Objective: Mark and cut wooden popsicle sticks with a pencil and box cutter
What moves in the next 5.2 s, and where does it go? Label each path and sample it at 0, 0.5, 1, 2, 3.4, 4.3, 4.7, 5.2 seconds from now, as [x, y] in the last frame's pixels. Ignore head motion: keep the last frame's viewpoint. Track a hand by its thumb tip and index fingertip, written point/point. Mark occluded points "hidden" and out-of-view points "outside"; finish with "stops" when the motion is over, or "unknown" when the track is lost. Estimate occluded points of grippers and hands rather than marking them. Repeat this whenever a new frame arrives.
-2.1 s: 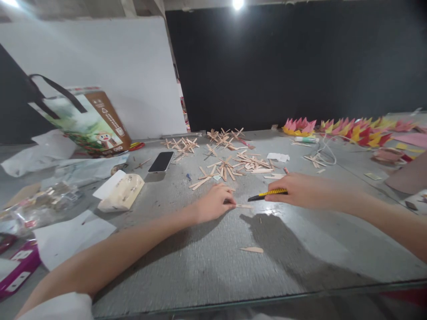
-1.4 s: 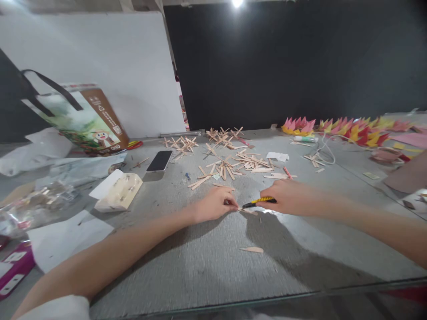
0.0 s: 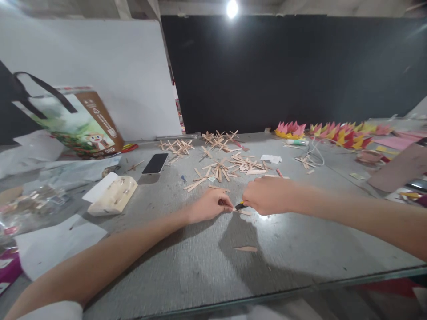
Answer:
yellow and black box cutter: [243, 204] hidden hidden [245, 179] [240, 181] [241, 176] stops
wooden popsicle stick: [242, 212] [240, 211] [237, 210] [227, 170] stops
left hand: [232, 211]/[233, 211] [228, 209]/[231, 204] [212, 182]/[213, 178] [235, 177]/[226, 161] [230, 181]/[224, 163] [229, 182]/[227, 166] stops

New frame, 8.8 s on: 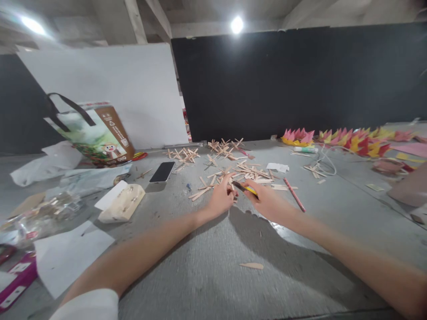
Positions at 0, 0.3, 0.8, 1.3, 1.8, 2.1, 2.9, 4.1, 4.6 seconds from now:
yellow and black box cutter: [246, 189] [247, 189] [246, 189] [246, 189] [242, 187] [243, 186] [261, 186] [259, 204] [262, 205]
wooden popsicle stick: [232, 183] [232, 183] [230, 181] [231, 182] [228, 182] [229, 185] [230, 185] [253, 213] [253, 213]
left hand: [236, 193]/[237, 174] [236, 192]/[238, 175] [231, 192]/[235, 173] [233, 193]/[236, 174] [231, 193]/[233, 176] [232, 195]/[234, 176] [228, 192]/[233, 177] [244, 201]/[244, 189] [243, 200]/[243, 189]
right hand: [248, 193]/[241, 191] [249, 194]/[242, 190] [247, 192]/[240, 189] [248, 194]/[241, 191] [244, 191]/[238, 190] [245, 189]/[240, 188] [261, 189]/[256, 190] [265, 204]/[262, 209] unknown

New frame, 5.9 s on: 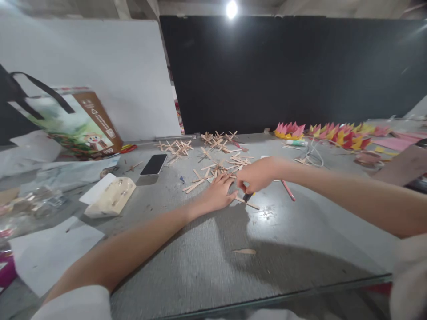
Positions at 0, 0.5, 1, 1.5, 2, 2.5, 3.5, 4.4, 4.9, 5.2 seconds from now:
yellow and black box cutter: [248, 196] [248, 187] [238, 179] [239, 178] [235, 182] [236, 177] [238, 180] [239, 180] [236, 177] [230, 181]
wooden popsicle stick: [246, 203] [242, 194] [221, 169] [222, 170] [221, 171] [220, 171] [222, 169] [222, 172] [220, 172] [218, 171]
left hand: [237, 192]/[238, 181] [222, 173]/[225, 170] [230, 176]/[227, 166] [228, 180]/[228, 170] [226, 180]/[228, 172] [225, 180]/[227, 171] [227, 177]/[226, 165] [227, 181]/[223, 164] [227, 181]/[220, 166] [226, 181]/[221, 167]
right hand: [253, 191]/[249, 195] [252, 183]/[249, 187] [240, 183]/[232, 174] [242, 184]/[233, 180] [239, 187]/[231, 180] [238, 181]/[229, 179] [240, 186]/[231, 175] [240, 186]/[231, 179] [238, 182]/[228, 178] [236, 188]/[228, 178]

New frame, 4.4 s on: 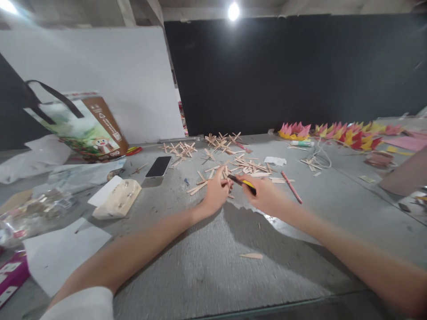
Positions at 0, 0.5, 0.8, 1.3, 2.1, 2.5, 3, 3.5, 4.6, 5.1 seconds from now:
yellow and black box cutter: [244, 182] [241, 179] [235, 183] [238, 184] [238, 184] [238, 185] [238, 176] [234, 184] [240, 178] [241, 179]

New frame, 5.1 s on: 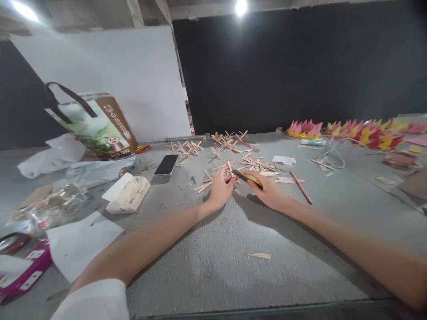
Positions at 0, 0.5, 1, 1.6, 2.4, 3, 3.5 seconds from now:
left hand: [238, 176]/[233, 170] [239, 174]/[239, 183] [236, 176]/[238, 184] [232, 178]/[235, 185] [234, 183]/[238, 187] stops
right hand: [248, 181]/[241, 174] [250, 181]/[242, 171] [249, 185]/[240, 173] [247, 186]/[244, 171] [236, 178]/[233, 162] stops

